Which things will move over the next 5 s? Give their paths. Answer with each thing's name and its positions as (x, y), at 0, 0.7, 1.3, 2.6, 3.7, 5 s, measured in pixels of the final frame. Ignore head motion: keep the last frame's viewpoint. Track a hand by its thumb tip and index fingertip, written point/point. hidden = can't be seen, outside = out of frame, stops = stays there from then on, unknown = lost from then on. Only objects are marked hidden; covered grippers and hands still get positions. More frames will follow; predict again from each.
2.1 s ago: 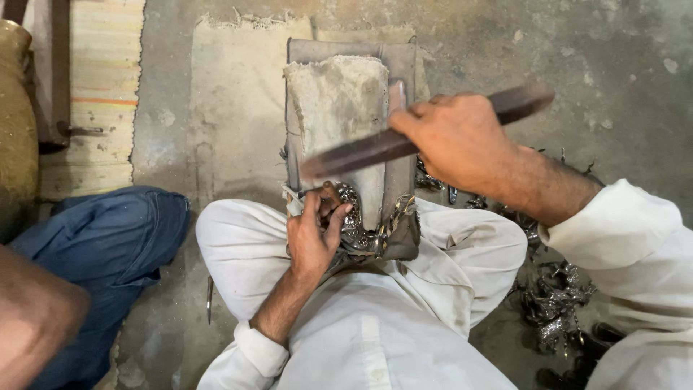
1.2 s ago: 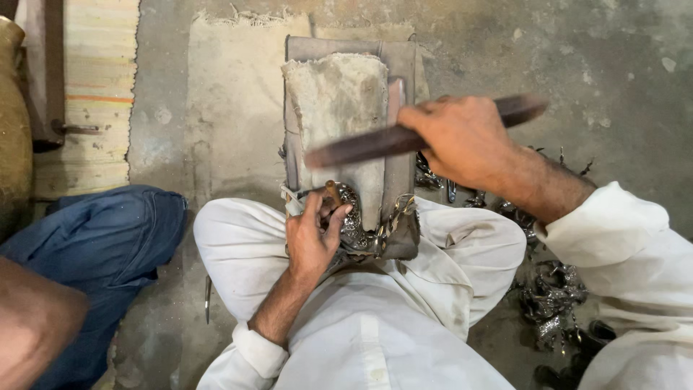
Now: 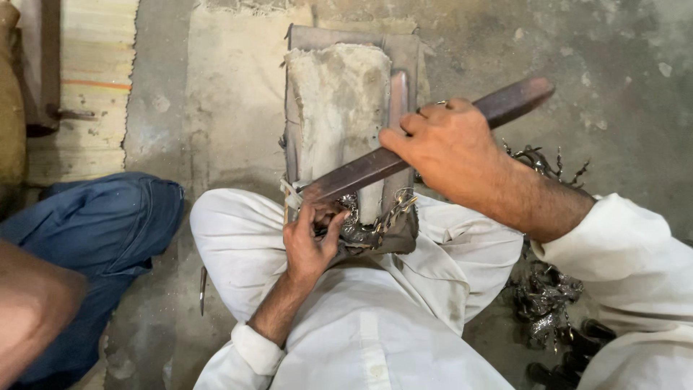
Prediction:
dark wooden striking stick: (429, 141) (437, 177) (424, 244) (442, 244) (419, 241) (419, 228)
small orange-handled chisel: (323, 212) (312, 201) (373, 208) (376, 210) (375, 210) (375, 194)
left hand: (341, 213)/(327, 203) (328, 208)/(315, 186) (353, 210)/(379, 201) (360, 216)/(382, 203) (361, 216)/(385, 203) (363, 206)/(377, 186)
right hand: (419, 151)/(400, 136) (435, 197)/(431, 187) (406, 257)/(410, 239) (426, 247)/(443, 237) (418, 261)/(431, 246) (407, 250)/(416, 237)

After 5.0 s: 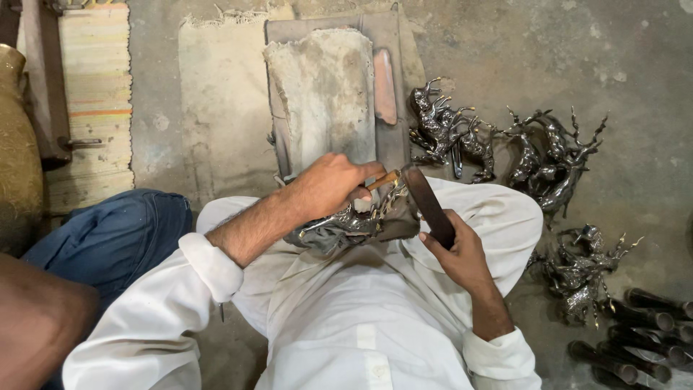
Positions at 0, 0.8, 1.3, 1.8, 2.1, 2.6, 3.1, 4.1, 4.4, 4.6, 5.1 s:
dark wooden striking stick: (432, 212) (448, 189) (449, 199) (447, 193) (484, 185) (463, 178) (447, 186) (447, 173) (448, 170) (462, 167) (448, 190)
right hand: (423, 236)/(430, 222) (441, 202)/(453, 185) (446, 209)/(450, 193) (442, 206)/(455, 196) (452, 201)/(465, 191) (454, 201)/(470, 178) (447, 214)/(461, 198) (441, 193)/(455, 175) (441, 195)/(456, 180) (441, 190)/(455, 177) (448, 201)/(455, 180)

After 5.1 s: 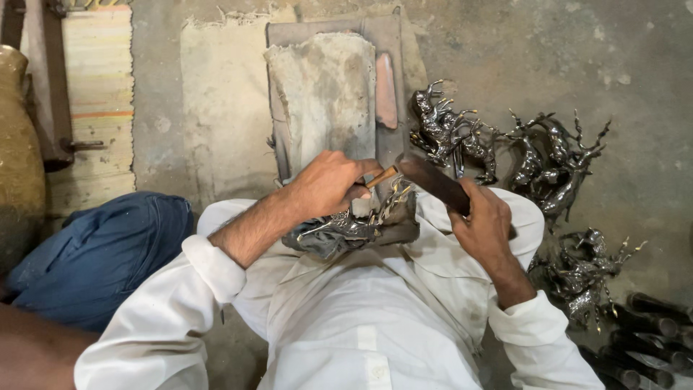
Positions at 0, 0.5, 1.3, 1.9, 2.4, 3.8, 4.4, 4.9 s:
dark wooden striking stick: (449, 193) (455, 183) (440, 184) (458, 187) (454, 192) (463, 199) (448, 189) (472, 162)
small orange-handled chisel: (378, 179) (376, 176) (362, 161) (375, 183) (377, 182) (378, 185) (372, 173) (375, 170)
left hand: (367, 194)/(380, 170) (368, 192)/(376, 170) (360, 180)/(358, 155) (359, 192)/(377, 174) (363, 192)/(375, 175) (354, 191)/(380, 175) (369, 188)/(371, 164) (366, 185)/(373, 161)
right hand: (450, 204)/(457, 182) (454, 194)/(462, 172) (428, 213)/(431, 199) (442, 197)/(460, 189) (446, 199)/(461, 189) (445, 207)/(460, 197) (446, 199)/(453, 177) (448, 184)/(463, 171)

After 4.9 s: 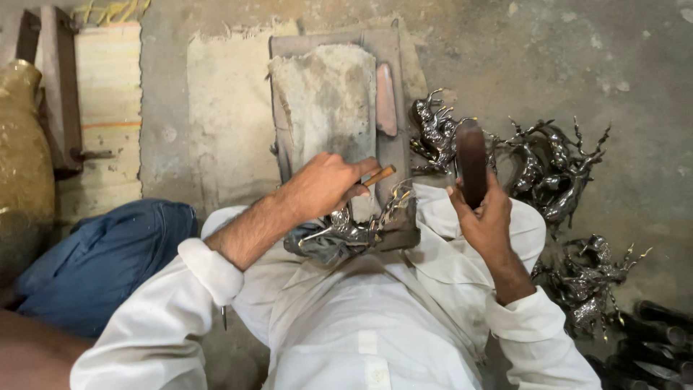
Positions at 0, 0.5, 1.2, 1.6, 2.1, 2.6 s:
dark wooden striking stick: (472, 169) (439, 188) (453, 154) (444, 158) (462, 136) (457, 144)
small orange-handled chisel: (376, 178) (364, 157) (369, 169) stops
left hand: (367, 192)/(374, 168) (362, 175)/(359, 153) (365, 186)/(364, 161) (363, 186)/(364, 160) (365, 183)/(367, 155) (365, 185)/(368, 157)
right hand: (449, 191)/(464, 178) (440, 210)/(451, 193) (446, 171)/(457, 158) (441, 175)/(453, 163) (441, 167)/(455, 150) (441, 171)/(451, 160)

